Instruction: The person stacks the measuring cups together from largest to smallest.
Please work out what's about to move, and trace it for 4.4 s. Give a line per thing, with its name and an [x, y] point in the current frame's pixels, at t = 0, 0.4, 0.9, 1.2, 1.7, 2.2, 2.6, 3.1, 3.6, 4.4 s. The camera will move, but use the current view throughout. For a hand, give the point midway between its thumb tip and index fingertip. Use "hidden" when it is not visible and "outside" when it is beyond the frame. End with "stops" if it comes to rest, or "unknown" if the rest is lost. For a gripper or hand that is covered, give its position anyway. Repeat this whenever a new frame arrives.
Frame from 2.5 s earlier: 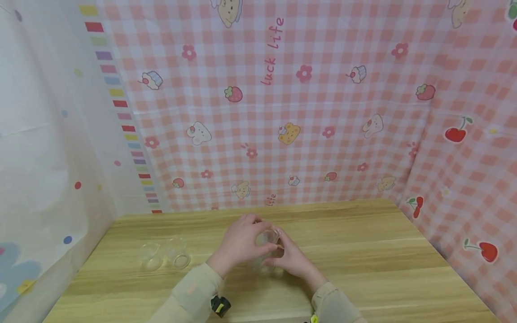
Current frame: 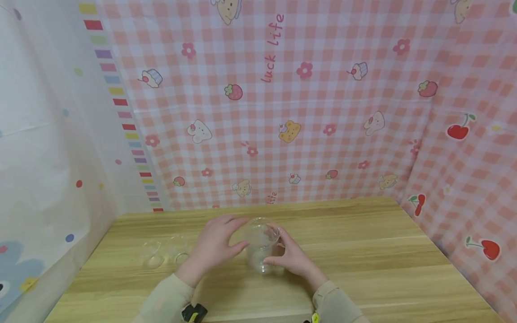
left hand: [249, 228] [242, 230] [230, 231] [222, 232] [208, 231] [196, 230] [193, 231] [191, 232] [187, 234] [187, 236]

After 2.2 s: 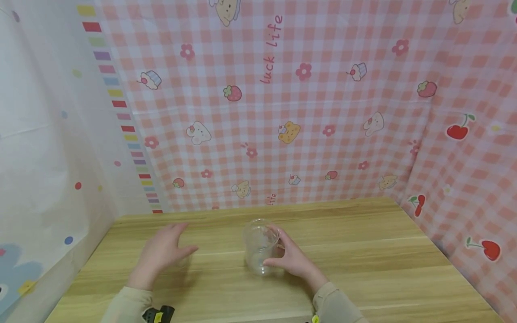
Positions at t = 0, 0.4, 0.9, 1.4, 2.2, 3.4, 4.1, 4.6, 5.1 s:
small clear plastic measuring cup: [180, 254] [180, 254] [180, 254] [180, 254] [180, 254] [185, 249] [190, 250] [195, 251] [200, 250]
left hand: [196, 231] [192, 232] [190, 233] [187, 236] [186, 238] [190, 240] [194, 240] [199, 240] [204, 240]

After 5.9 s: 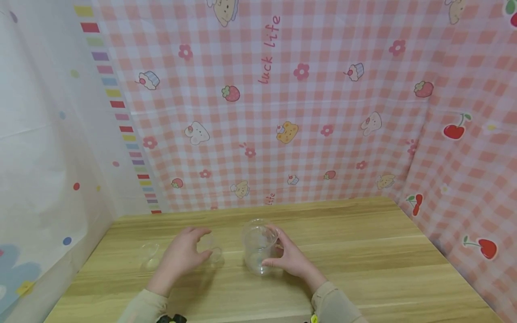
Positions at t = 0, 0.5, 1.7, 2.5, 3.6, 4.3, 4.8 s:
small clear plastic measuring cup: [209, 249] [212, 245] [214, 231] [219, 223] [234, 220] [243, 224] [247, 226]
left hand: [212, 237] [215, 234] [217, 222] [221, 216] [236, 215] [244, 217] [249, 219]

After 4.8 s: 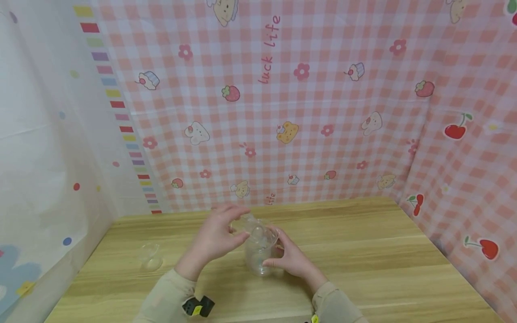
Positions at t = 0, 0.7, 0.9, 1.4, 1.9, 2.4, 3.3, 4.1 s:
small clear plastic measuring cup: [247, 226] [251, 229] [252, 230] [254, 231] [257, 231] [259, 233] [262, 237] [264, 239]
left hand: [249, 219] [253, 223] [254, 224] [256, 226] [259, 226] [262, 229] [263, 233] [265, 236]

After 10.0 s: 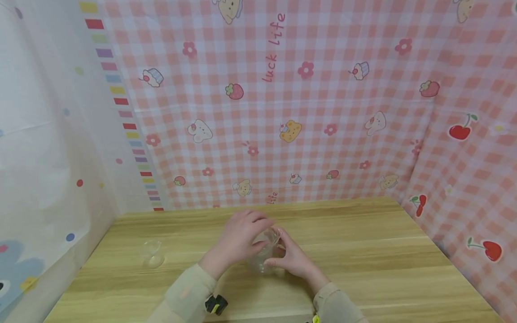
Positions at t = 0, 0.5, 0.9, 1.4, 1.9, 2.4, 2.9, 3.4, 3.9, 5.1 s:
left hand: [269, 229] [262, 230] [253, 229] [244, 229] [233, 231] [221, 231] [209, 230] [195, 231] [181, 228] [165, 234]

